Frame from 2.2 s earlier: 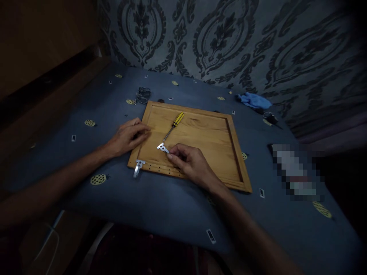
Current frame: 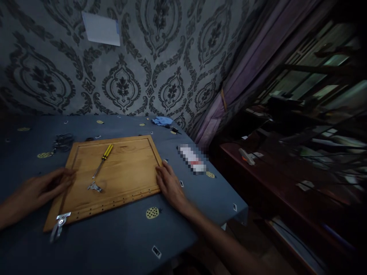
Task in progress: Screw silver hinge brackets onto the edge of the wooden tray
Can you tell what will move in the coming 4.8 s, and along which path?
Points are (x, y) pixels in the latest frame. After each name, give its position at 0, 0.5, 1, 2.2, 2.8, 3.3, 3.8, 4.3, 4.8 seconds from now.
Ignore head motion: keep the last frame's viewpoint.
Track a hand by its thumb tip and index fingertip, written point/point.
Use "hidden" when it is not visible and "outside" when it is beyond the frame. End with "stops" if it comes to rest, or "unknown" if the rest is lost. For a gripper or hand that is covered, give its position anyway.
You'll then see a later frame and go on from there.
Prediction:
silver hinge bracket: (95, 187) (95, 187) (95, 187) (73, 219) (77, 217) stops
left hand: (68, 178)/(74, 174) (71, 178)/(72, 176) (70, 178)/(76, 174) (83, 234)/(81, 215) (85, 228)/(84, 214) (78, 231)/(85, 213) (79, 234)/(83, 212) (79, 232)/(82, 212) (78, 233)/(79, 217)
right hand: (157, 175)/(153, 168) (154, 172)/(151, 165) (103, 176)/(101, 174) (71, 226)/(78, 233) (76, 224)/(78, 236) (84, 220)/(75, 215) (88, 218)/(77, 216) (89, 219)/(79, 217) (86, 220)/(79, 222)

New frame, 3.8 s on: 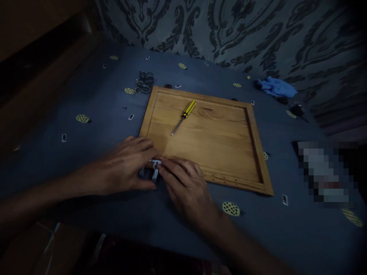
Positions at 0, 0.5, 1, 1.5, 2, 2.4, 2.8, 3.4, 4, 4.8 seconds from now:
right hand: (164, 175)/(154, 167) (165, 176)/(155, 168) (165, 178)/(156, 173) stops

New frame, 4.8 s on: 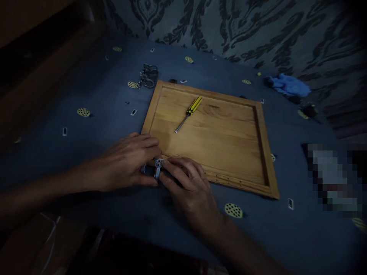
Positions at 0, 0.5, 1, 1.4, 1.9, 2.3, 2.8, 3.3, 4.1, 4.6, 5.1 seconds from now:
small screw: (127, 102) (127, 102) (127, 102) (127, 102) (127, 102) (127, 102) (127, 102) (128, 106) (130, 105) (170, 135) (162, 161)
right hand: (164, 178)/(155, 172) (165, 180)/(156, 172) (165, 179)/(156, 173) (164, 180)/(156, 172) (168, 176)/(154, 173) (188, 145)/(175, 141) (130, 108)/(129, 106) (125, 109)/(127, 100) (133, 105)/(130, 107) (171, 137)/(172, 142) (167, 161)/(167, 165)

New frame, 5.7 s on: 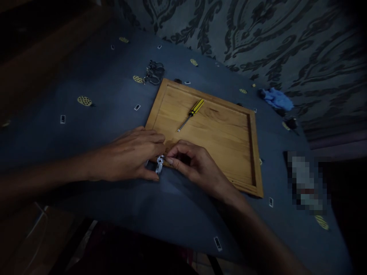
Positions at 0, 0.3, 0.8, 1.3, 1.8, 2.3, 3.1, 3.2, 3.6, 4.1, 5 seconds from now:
right hand: (167, 158)/(167, 163) (165, 158)/(167, 162) (162, 156)/(167, 163) (160, 155)/(161, 160) (161, 155)/(161, 160) (162, 156)/(162, 161) (162, 157)/(163, 163) (162, 157)/(163, 163) (161, 157)/(162, 162) (164, 156)/(164, 161) (168, 163)/(160, 162)

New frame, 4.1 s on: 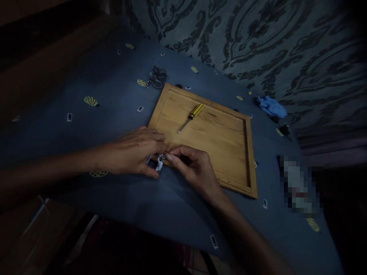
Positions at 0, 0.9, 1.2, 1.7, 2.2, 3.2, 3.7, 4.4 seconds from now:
yellow and black screwdriver: (191, 118) (191, 118) (191, 118) (192, 114) (207, 130) (198, 146) (196, 147) (194, 147)
right hand: (165, 155)/(164, 160) (169, 162)/(161, 160) (188, 137)/(186, 140) (186, 110)/(199, 106) (207, 111)/(204, 121) (198, 143)/(198, 143) (193, 143)/(197, 143) (188, 145)/(184, 138)

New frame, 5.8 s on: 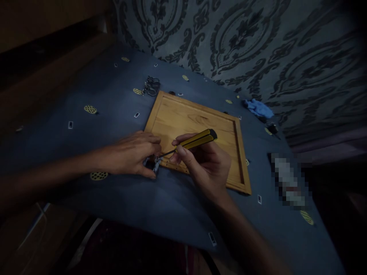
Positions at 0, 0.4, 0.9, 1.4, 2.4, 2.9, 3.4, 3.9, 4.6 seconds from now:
yellow and black screwdriver: (183, 147) (176, 140) (176, 141) (186, 141) (177, 143) (190, 140) (182, 144) (177, 143) (174, 144)
right hand: (173, 146)/(175, 143) (167, 143)/(168, 135) (167, 145)/(169, 135) (174, 141)/(180, 142) (164, 149)/(174, 135) (173, 136)/(181, 139) (167, 140)/(177, 141) (166, 146)/(169, 136) (166, 146)/(170, 143)

